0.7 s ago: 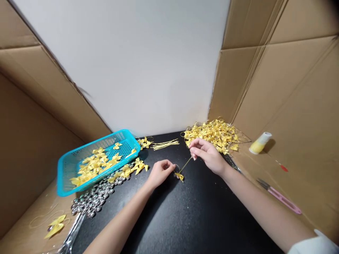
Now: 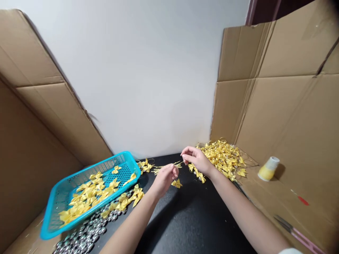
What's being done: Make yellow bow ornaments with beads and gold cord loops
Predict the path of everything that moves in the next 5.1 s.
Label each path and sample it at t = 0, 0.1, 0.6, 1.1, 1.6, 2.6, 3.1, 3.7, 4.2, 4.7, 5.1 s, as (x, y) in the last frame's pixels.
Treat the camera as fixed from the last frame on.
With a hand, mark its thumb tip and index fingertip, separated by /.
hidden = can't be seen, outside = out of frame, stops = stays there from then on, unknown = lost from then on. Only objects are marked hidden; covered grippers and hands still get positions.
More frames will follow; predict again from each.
yellow bow ornament with silver bead and gold loop: (177, 183) (172, 175) (182, 183) (171, 181) (177, 182) (186, 178) (180, 194) (185, 193) (184, 202) (188, 205) (189, 206)
yellow thread with needle: (180, 164) (176, 161) (176, 164) (173, 168) (177, 172) (189, 175) (188, 190) (189, 190) (193, 197) (192, 196) (193, 193)
left hand: (174, 163)/(176, 175) (164, 157)/(170, 165) (178, 169)/(178, 178) (173, 168)/(176, 175) (179, 174)/(182, 181) (185, 192)/(187, 172) (174, 197)/(179, 192) (189, 196)/(185, 194) (180, 202)/(185, 203) (184, 199)/(185, 200) (194, 199)/(193, 197)
right hand: (181, 156)/(183, 156) (180, 159)/(182, 159) (178, 161)/(176, 160) (176, 165)/(171, 164) (177, 168)/(173, 170) (194, 175)/(193, 178) (200, 189)/(199, 193) (192, 191)/(192, 194) (202, 197)/(201, 200) (197, 193)/(197, 197) (196, 191)/(196, 194)

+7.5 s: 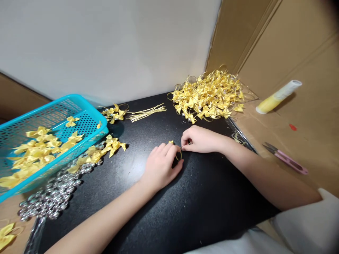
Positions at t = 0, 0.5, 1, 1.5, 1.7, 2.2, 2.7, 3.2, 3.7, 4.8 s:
yellow bow ornament with silver bead and gold loop: (174, 147) (172, 155) (174, 152) (175, 150) (174, 152) (175, 154) (177, 154) stops
yellow thread with needle: (182, 148) (178, 147) (173, 145) (174, 142) (173, 143) (173, 148) (173, 147) (174, 148) (176, 151) (179, 152)
left hand: (180, 160)/(177, 157) (166, 146)/(166, 146) (166, 144)/(166, 141) (171, 149)/(170, 145) (167, 147)/(167, 147) (170, 150)/(169, 149) (170, 150)/(171, 153) (171, 151)/(173, 154) (171, 152)/(172, 156) (169, 151)/(173, 151)
right hand: (184, 148)/(185, 152) (181, 157)/(182, 161) (178, 145)/(179, 149) (178, 143)/(178, 147) (178, 144)/(178, 147) (177, 149)/(178, 153) (177, 148)/(177, 152) (175, 151)/(175, 150) (182, 151)/(183, 154) (184, 156)/(185, 155)

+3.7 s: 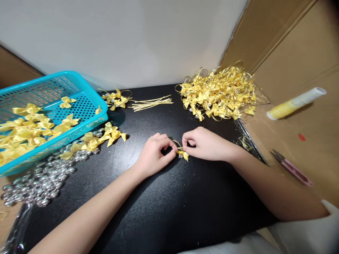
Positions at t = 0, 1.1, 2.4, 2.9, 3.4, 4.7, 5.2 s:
yellow bow ornament with silver bead and gold loop: (183, 154) (183, 153) (186, 155) (185, 155) (186, 156) (188, 161) (189, 164)
yellow thread with needle: (181, 147) (184, 150) hidden hidden (183, 146) (187, 150) (187, 148)
left hand: (176, 149)/(176, 153) (174, 147)/(177, 147) (180, 151)/(182, 149) (183, 146)/(182, 151) (181, 147)/(179, 152) (187, 150)/(183, 152) (189, 155)/(185, 152)
right hand: (188, 149)/(188, 152) (189, 154)/(190, 153) (183, 147)/(185, 152) (182, 144)/(185, 152) (183, 140)/(186, 149) (187, 142)/(191, 150) (187, 142)/(187, 150)

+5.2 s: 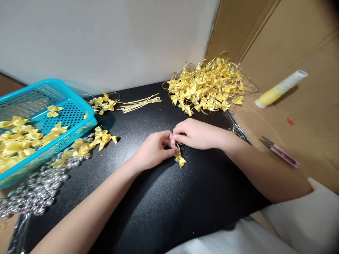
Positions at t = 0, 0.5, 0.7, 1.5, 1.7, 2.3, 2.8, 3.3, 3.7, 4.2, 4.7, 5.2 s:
yellow bow ornament with silver bead and gold loop: (180, 159) (182, 161) (183, 161) (183, 164) (184, 164) (184, 164) (185, 166) (187, 170) (184, 162) (184, 160) (185, 160) (185, 164)
yellow thread with needle: (176, 145) (178, 145) (178, 146) (178, 147) (177, 147) (177, 147) (177, 148) (175, 144) (177, 138) (181, 130) (182, 134) (182, 134)
pink thread snips: (280, 152) (280, 152) (280, 152) (280, 152) (280, 152) (280, 152) (280, 152) (280, 152) (280, 152) (280, 152) (282, 152) (238, 146)
left hand: (180, 151)/(175, 148) (181, 152)/(177, 151) (179, 153)/(176, 153) (181, 156)/(178, 154) (181, 156)/(178, 152) (180, 157)/(180, 153) (181, 159)/(179, 153) (182, 162)/(179, 150) (179, 156)/(167, 150) (182, 157)/(183, 157) (184, 158)/(186, 158) (184, 160)/(185, 160)
right hand: (176, 138)/(177, 146) (177, 138)/(183, 145) (177, 138)/(182, 145) (178, 139)/(182, 146) (179, 138)/(182, 146) (179, 139)/(182, 146) (178, 139)/(182, 147) (178, 137)/(188, 142) (173, 125)/(184, 131) (182, 113)/(183, 112) (280, 158)/(282, 159) (244, 145)/(234, 144)

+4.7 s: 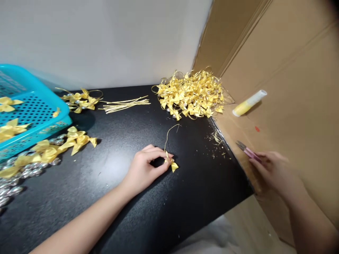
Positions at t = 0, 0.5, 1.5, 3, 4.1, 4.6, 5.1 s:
yellow bow ornament with silver bead and gold loop: (172, 163) (172, 168) (172, 166) (173, 167) (171, 153) (174, 161) (167, 154)
pink thread snips: (251, 154) (218, 148) (187, 156) (235, 136) stops
left hand: (171, 161)/(173, 162) (171, 163)/(172, 163) (174, 168)/(177, 163) (167, 162)/(161, 173) (171, 158)/(169, 158) (175, 158)/(176, 158) (170, 155)/(168, 155)
right hand: (250, 159)/(251, 159) (223, 147)/(215, 147) (189, 160)/(193, 164) (200, 149)/(196, 145) (169, 154)/(172, 157) (171, 154)/(170, 156) (170, 157)/(166, 161)

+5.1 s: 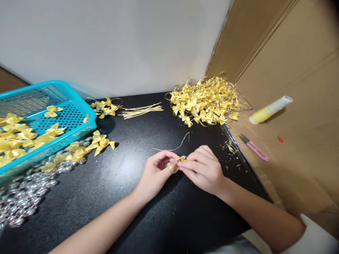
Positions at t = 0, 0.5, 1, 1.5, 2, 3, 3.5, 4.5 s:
left hand: (182, 163)/(180, 163) (181, 163)/(177, 164) (178, 162)/(176, 164) (178, 163)/(178, 164) (177, 163)/(179, 161) (179, 159)/(180, 160) (179, 160)/(177, 163) (183, 164)/(180, 170)
right hand: (182, 165)/(178, 168) (181, 164)/(183, 163) (185, 159)/(183, 158) (187, 157)/(182, 157) (183, 158)/(183, 163) (184, 162)/(188, 164) (187, 157)/(190, 166) (193, 156)/(195, 161)

